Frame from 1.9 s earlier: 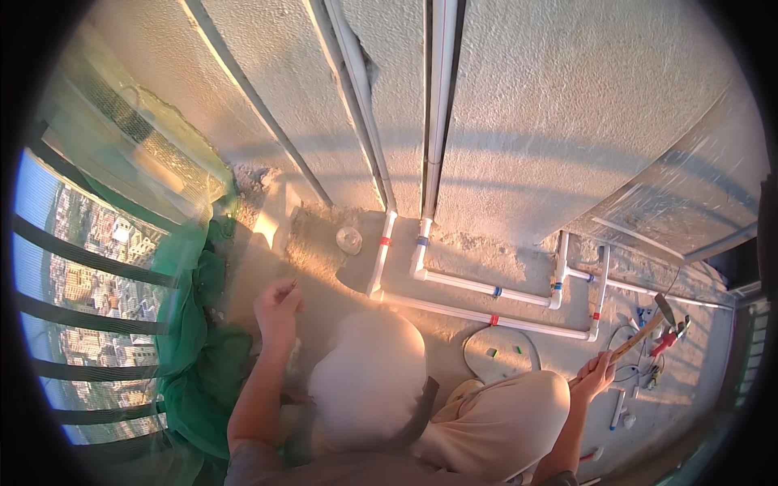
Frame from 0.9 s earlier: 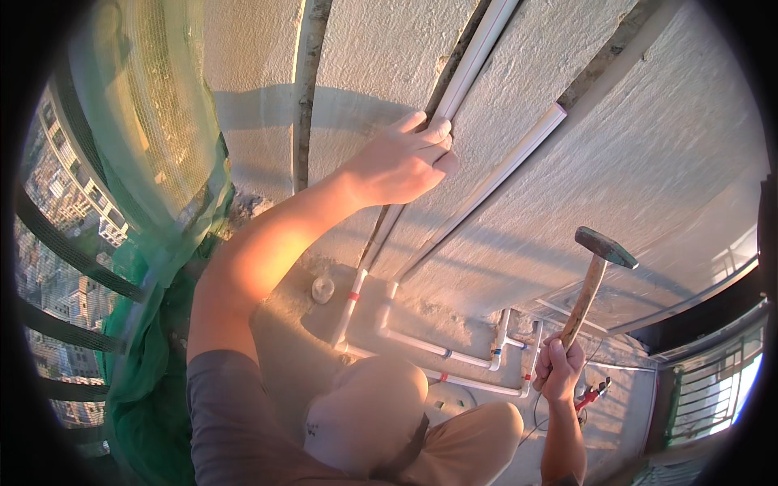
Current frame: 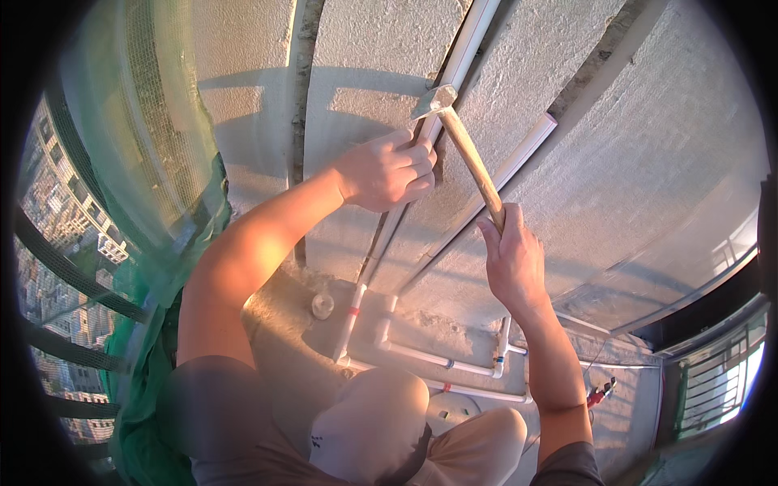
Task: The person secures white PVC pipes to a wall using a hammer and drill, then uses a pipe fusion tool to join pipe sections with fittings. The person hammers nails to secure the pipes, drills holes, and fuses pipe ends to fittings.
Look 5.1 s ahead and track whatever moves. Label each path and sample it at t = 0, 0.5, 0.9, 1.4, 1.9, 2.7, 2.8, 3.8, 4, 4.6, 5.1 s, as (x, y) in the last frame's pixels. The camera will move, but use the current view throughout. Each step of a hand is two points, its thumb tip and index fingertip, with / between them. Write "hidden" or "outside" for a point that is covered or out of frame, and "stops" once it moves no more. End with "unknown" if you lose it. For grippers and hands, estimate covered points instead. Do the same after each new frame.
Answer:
wooden-handled hammer: (469, 156) (468, 151) (466, 153) (465, 153) (465, 152) (506, 152) (510, 155) (539, 163) (543, 140) (543, 139) (529, 106)
metal nail: hidden (458, 40) (466, 63) (467, 63) (467, 58) stops
left hand: (416, 184)/(420, 174) (434, 41)/(432, 35) (455, 60)/(454, 56) (457, 58)/(458, 54) (457, 55)/(461, 49) (448, 58)/(458, 52) (446, 59)/(457, 53) (484, 37)/(499, 26) (482, 39)/(495, 26) (485, 33)/(490, 23) (484, 33)/(488, 22)
right hand: (482, 223)/(499, 219) (487, 220)/(504, 213) (484, 220)/(502, 214) (485, 220)/(503, 212) (490, 220)/(507, 213) (564, 184)/(582, 176) (565, 186)/(582, 177) (593, 179)/(601, 174) (595, 177)/(604, 171) (590, 165)/(603, 167) (584, 170)/(597, 167)

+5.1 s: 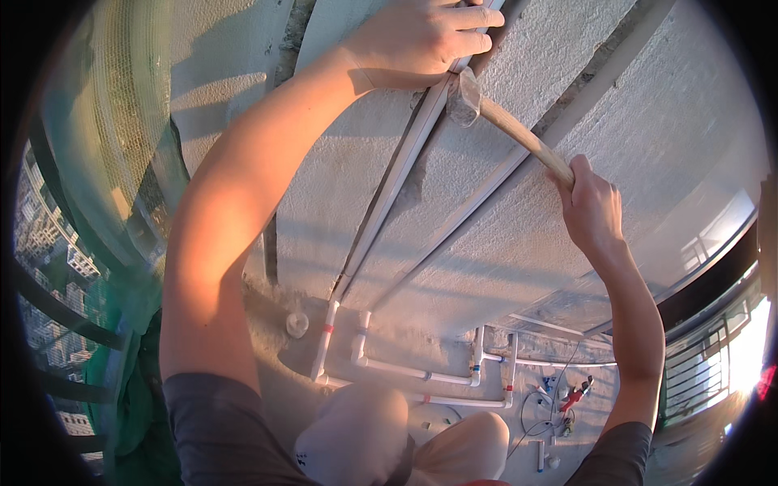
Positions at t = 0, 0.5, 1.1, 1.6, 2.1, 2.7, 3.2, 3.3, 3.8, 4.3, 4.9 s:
wooden-handled hammer: (508, 125) (497, 147) (496, 161) (472, 132) (481, 196) (444, 386) (415, 379) (413, 382) hidden hidden hidden
left hand: (475, 54)/(479, 43) (469, 42)/(488, 24) (459, 48)/(484, 27) (456, 37)/(481, 20) (456, 35)/(478, 14) outside outside outside outside unknown
right hand: (561, 187)/(574, 184) (557, 188)/(569, 187) (562, 207)/(575, 204) (548, 184)/(560, 182) (542, 241)/(558, 239) (472, 423)/(474, 419) (455, 406)/(455, 402) (453, 404)/(454, 401) (455, 396)/(457, 392) (457, 352)/(460, 348) (462, 340)/(467, 336)

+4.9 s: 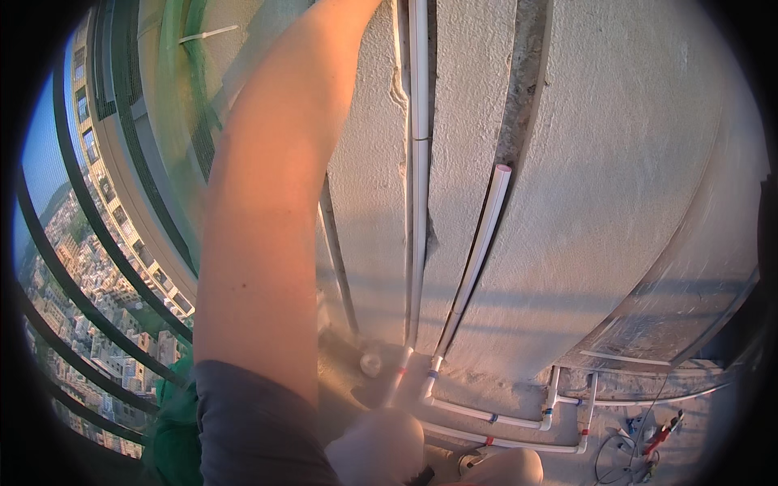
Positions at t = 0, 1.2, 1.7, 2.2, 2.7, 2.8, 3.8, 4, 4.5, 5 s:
left hand: outside (429, 55)/(417, 2) unknown
right hand: (525, 379)/(532, 376) (534, 467)/(543, 467) outside outside outside outside unknown

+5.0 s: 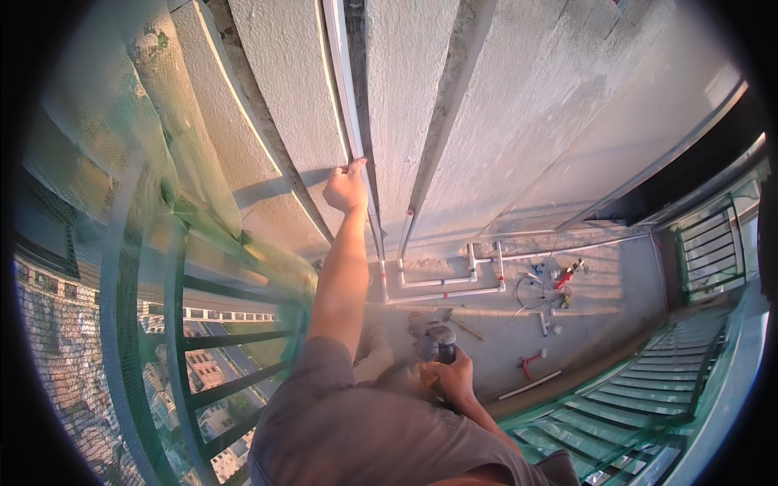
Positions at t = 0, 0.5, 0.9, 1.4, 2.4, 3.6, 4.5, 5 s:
orange and grey hammer drill: (434, 343) (429, 336) (410, 304) (390, 278) (380, 271) (380, 277) (359, 269) (356, 265)
left hand: (363, 160)/(352, 175) (387, 255)/(381, 273) (375, 254)/(399, 261) (379, 234)/(386, 230) (368, 230)/(377, 226) (368, 232)/(376, 227) (349, 224)/(368, 224) (348, 219)/(367, 220)
right hand: (429, 364)/(440, 357) (431, 363)/(439, 355) (424, 370)/(433, 353) (399, 355)/(408, 347) (381, 350)/(386, 336) (386, 355)/(388, 341) (355, 362)/(360, 340) (348, 357)/(358, 337)

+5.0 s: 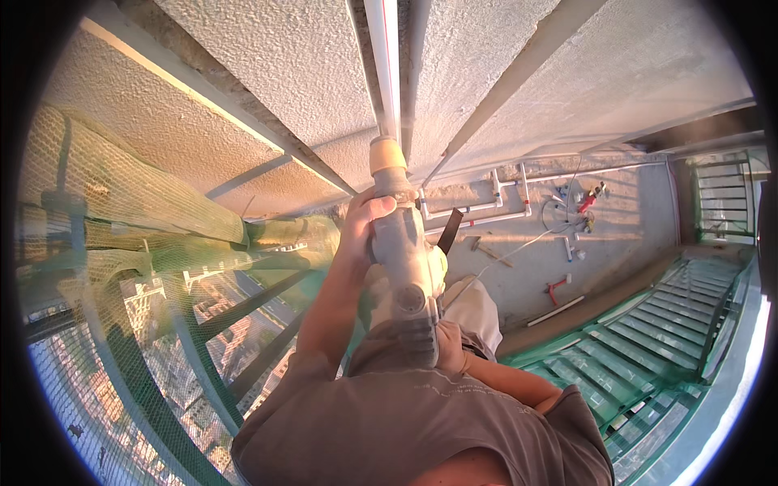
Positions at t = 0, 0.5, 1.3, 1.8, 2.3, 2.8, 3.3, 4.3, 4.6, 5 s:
wooden-handled hammer: (491, 253) (491, 253) (491, 253) (491, 253) (491, 253) (491, 253) (487, 238) (468, 174) (462, 193) (469, 186)
orange and grey hammer drill: (402, 249) (406, 244) (411, 262) (502, 274) (544, 275) (525, 292) hidden hidden hidden hidden
small green wall plug: hidden hidden hidden hidden (498, 231) hidden hidden (365, 85) (365, 89) (364, 94)
left hand: (388, 202)/(409, 192) (388, 192)/(410, 185) (391, 218)/(414, 204) (450, 266)/(449, 271) (462, 260)/(459, 261) (485, 236)/(487, 235) (457, 201)/(462, 197) (360, 105)/(359, 101) (346, 82)/(354, 80) (356, 84)/(356, 80)
right hand: (408, 354)/(417, 333) (411, 343)/(417, 322) (424, 362)/(430, 323) (510, 301)/(512, 292) (552, 284)/(552, 283) (532, 307)/(533, 309) (483, 250)/(486, 245) (471, 187)/(470, 175) (463, 204)/(457, 186) (468, 194)/(462, 179)

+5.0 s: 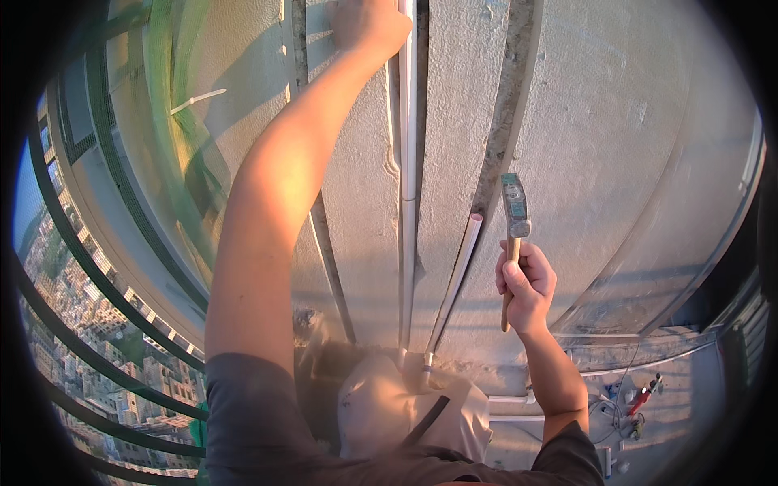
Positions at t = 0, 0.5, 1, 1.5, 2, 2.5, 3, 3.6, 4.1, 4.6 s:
wooden-handled hammer: (514, 243) (513, 221) (494, 176) (499, 55) (472, 12) (467, 20) (479, 15) (484, 9) (463, 22) (538, 6)
left hand: (388, 10)/(389, 11) (399, 30)/(403, 22) (399, 33)/(397, 25) (418, 67)/(401, 36) (427, 69)/(404, 36) (428, 68)/(405, 41) (428, 67)/(405, 41) (428, 67)/(405, 40) (427, 65)/(404, 40) (421, 95)/(398, 61)
right hand: (509, 262)/(503, 246) (512, 238)/(505, 226) (495, 187)/(483, 179) (507, 94)/(504, 91) (511, 72)/(519, 61) (514, 65)/(516, 48) (519, 69)/(519, 51) (512, 64)/(519, 54) (505, 64)/(517, 61) (547, 78)/(547, 69)

